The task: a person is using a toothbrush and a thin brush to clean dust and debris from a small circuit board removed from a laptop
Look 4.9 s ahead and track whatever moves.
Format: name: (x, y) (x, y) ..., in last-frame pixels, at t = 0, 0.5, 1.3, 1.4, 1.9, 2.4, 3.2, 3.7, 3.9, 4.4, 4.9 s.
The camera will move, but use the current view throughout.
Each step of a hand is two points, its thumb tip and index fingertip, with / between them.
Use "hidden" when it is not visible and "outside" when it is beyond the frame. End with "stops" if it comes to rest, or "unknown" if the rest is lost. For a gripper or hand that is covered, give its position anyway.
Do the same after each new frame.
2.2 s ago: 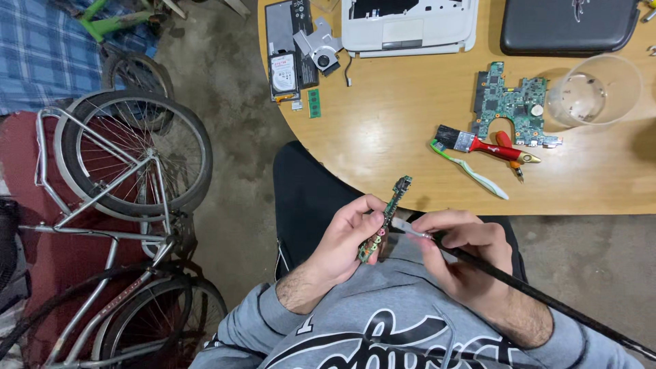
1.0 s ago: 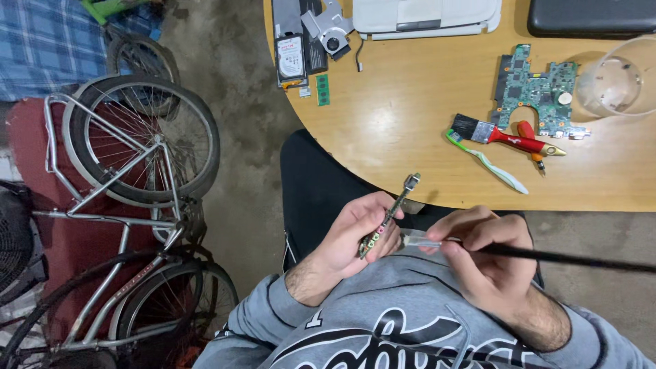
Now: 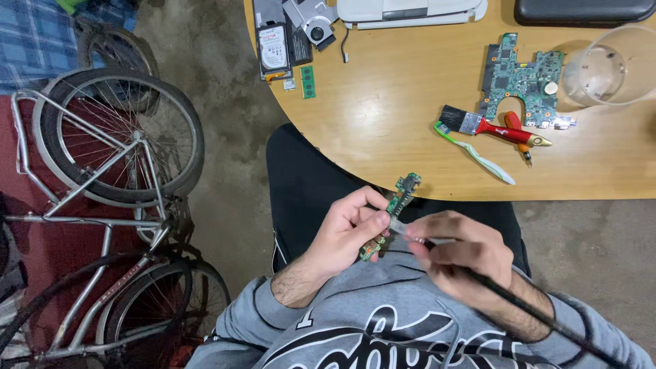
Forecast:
small green circuit board: (390, 215) (380, 203) (391, 225) (387, 220) (372, 228) (373, 232) (372, 229) (380, 219) (381, 217) (381, 222) (374, 220)
thin black paintbrush: (507, 294) (526, 213) (474, 262) (445, 269) (536, 234) (528, 257) (522, 241) (501, 290) (499, 280) (504, 257) (496, 287)
left hand: (387, 216)/(388, 218) (385, 218)/(381, 202) (394, 206)/(403, 189) (394, 203)/(400, 196) (370, 200)/(386, 205) (373, 204)/(383, 213) (371, 199)/(382, 203) (381, 207)/(391, 209) (381, 205)/(390, 210) (381, 205)/(396, 208) (376, 204)/(390, 206)
right hand: (415, 248)/(434, 255) (450, 199)/(458, 196) (400, 206)/(392, 211) (396, 211)/(390, 221) (471, 204)/(453, 228) (437, 221)/(449, 220) (415, 229)/(442, 223) (415, 237)/(434, 239) (416, 229)/(439, 235) (415, 224)/(433, 235) (403, 235)/(412, 236)

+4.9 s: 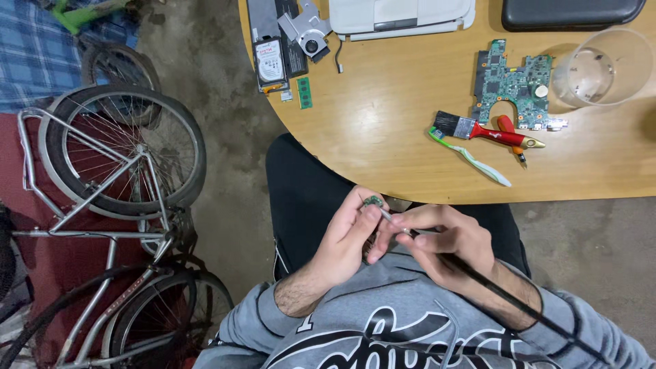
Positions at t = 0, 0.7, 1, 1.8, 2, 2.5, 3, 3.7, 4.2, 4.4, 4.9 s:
small green circuit board: (372, 224) (370, 226) (362, 226) (374, 227) (372, 225) (371, 221) (379, 208) (381, 212) (380, 213) (377, 209) (369, 226)
thin black paintbrush: (492, 287) (496, 205) (503, 206) (480, 268) (492, 259) (494, 190) (498, 238) (494, 242) (489, 249) (501, 249) (496, 262)
left hand: (373, 209)/(387, 211) (373, 210)/(388, 213) (356, 196)/(372, 196) (370, 202)/(386, 205) (371, 202)/(386, 205) (368, 198)/(384, 196) (384, 212)/(392, 192) (388, 211)/(392, 202) (383, 215)/(385, 210) (382, 212)/(387, 204) (366, 201)/(381, 196)
right hand: (400, 238)/(408, 240) (415, 215)/(433, 210) (421, 221)/(444, 214) (390, 225)/(415, 232) (398, 215)/(414, 219) (442, 208)/(456, 202) (405, 201)/(409, 186) (395, 203)/(394, 200) (392, 206)/(393, 204) (429, 193)/(410, 184) (400, 231)/(418, 228)

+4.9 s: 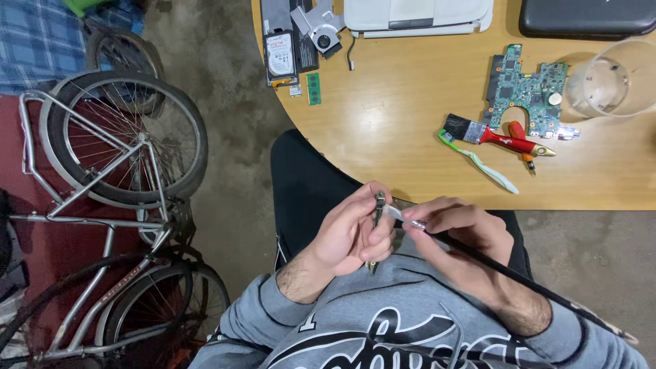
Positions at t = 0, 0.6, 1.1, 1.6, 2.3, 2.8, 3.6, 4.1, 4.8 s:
small green circuit board: (376, 228) (378, 220) (379, 217) (374, 211) (373, 209) (362, 219) (372, 215) stops
thin black paintbrush: (507, 272) (503, 281) (512, 272) (508, 253) (503, 210) (492, 206) (499, 262) (499, 208) (505, 229)
left hand: (375, 202)/(390, 198) (382, 206)/(389, 208) (383, 205)/(392, 207) (377, 202)/(389, 206) (375, 203)/(388, 207) (356, 185)/(375, 191) (373, 202)/(386, 209) (376, 204)/(392, 207) (375, 206)/(393, 188)
right hand: (410, 235)/(429, 233) (415, 235)/(426, 233) (417, 231)/(428, 233) (415, 227)/(428, 230) (419, 212)/(437, 213) (437, 209)/(446, 207) (407, 225)/(422, 231) (419, 211)/(438, 211) (412, 212)/(435, 213)

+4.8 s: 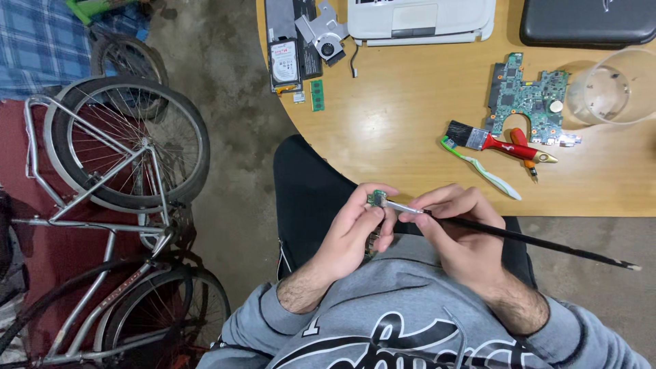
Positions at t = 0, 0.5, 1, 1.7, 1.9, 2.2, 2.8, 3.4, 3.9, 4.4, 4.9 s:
small green circuit board: (375, 219) (378, 215) (372, 219) (363, 225) (360, 225) (352, 218) (358, 196) (373, 193) (387, 198) (373, 198) (375, 213)
thin black paintbrush: (509, 235) (508, 241) (515, 228) (439, 173) (435, 182) (434, 157) (407, 149) (407, 149) (407, 149) (413, 148) (448, 162)
left hand: (379, 212)/(396, 194) (379, 208)/(395, 193) (376, 208)/(392, 191) (358, 200)/(375, 200) (360, 202)/(373, 203) (345, 192)/(362, 193) (348, 176)/(351, 174) (363, 177)/(359, 165) (381, 184)/(377, 156) (373, 176)/(390, 166) (379, 197)/(391, 159)
right hand: (416, 218)/(438, 218) (413, 218)/(435, 219) (419, 217)/(442, 217) (427, 203)/(422, 189) (438, 197)/(440, 181) (443, 178)/(446, 159) (360, 221)/(361, 224) (377, 200)/(375, 210) (391, 211)/(389, 216) (420, 175)/(439, 168) (427, 189)/(435, 170)

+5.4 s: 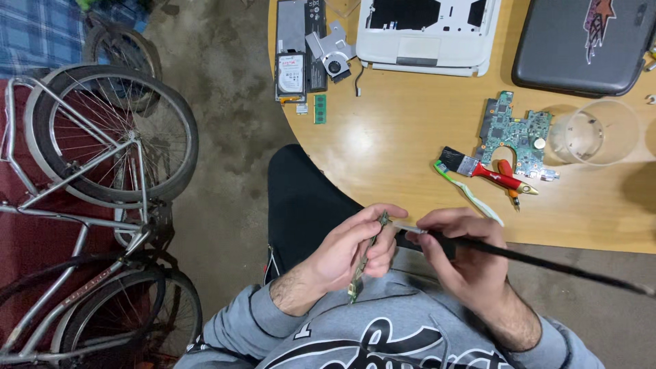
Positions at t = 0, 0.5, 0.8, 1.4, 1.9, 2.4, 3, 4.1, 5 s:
small green circuit board: (365, 256) (366, 257) (369, 254) (372, 250) (364, 255) (367, 251) (378, 230) (388, 231) (381, 232)
thin black paintbrush: (518, 256) (492, 300) (492, 297) (503, 292) (502, 297) (527, 302) (472, 311) (495, 319) (466, 318)
left hand: (383, 228)/(405, 215) (385, 220)/(410, 222) (388, 217)/(414, 222) (389, 216)/(415, 216) (385, 224)/(410, 216) (392, 243)/(409, 217) (386, 231)/(404, 214) (386, 237)/(409, 215) (378, 240)/(406, 215)
right hand: (427, 241)/(453, 234) (409, 253)/(420, 261) (410, 248)/(425, 261) (412, 243)/(428, 253) (421, 248)/(429, 267) (416, 245)/(438, 252) (407, 251)/(422, 262) (398, 250)/(415, 269) (392, 255)/(402, 271)

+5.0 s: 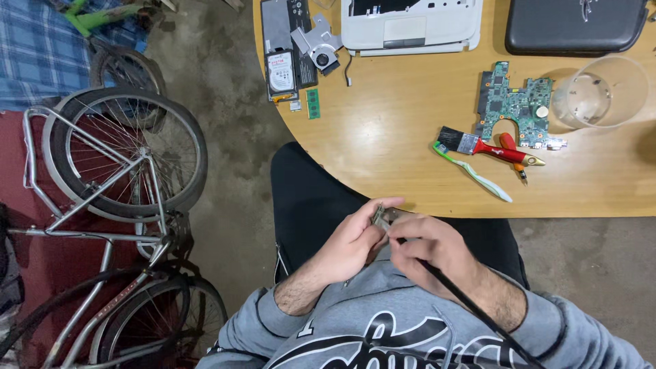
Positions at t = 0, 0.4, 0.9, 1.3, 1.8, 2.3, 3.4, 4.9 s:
small green circuit board: (378, 219) (379, 219) (379, 220) (367, 230) (372, 229) (380, 227) (381, 242) (375, 240)
thin black paintbrush: (461, 296) (466, 294) (481, 282) (530, 227) (523, 193) (526, 203) (473, 290) (496, 275)
left hand: (377, 228)/(402, 200) (379, 227)/(403, 201) (381, 226)/(400, 201) (381, 224)/(399, 238) (377, 227)/(383, 233) (382, 231)/(387, 234) (382, 229)/(397, 197) (380, 223)/(398, 188)
right hand: (389, 241)/(401, 257) (391, 236)/(405, 245) (405, 217)/(418, 235) (448, 210)/(468, 214) (417, 218)/(437, 207) (410, 217)/(426, 213) (398, 236)/(403, 250) (414, 224)/(420, 234)

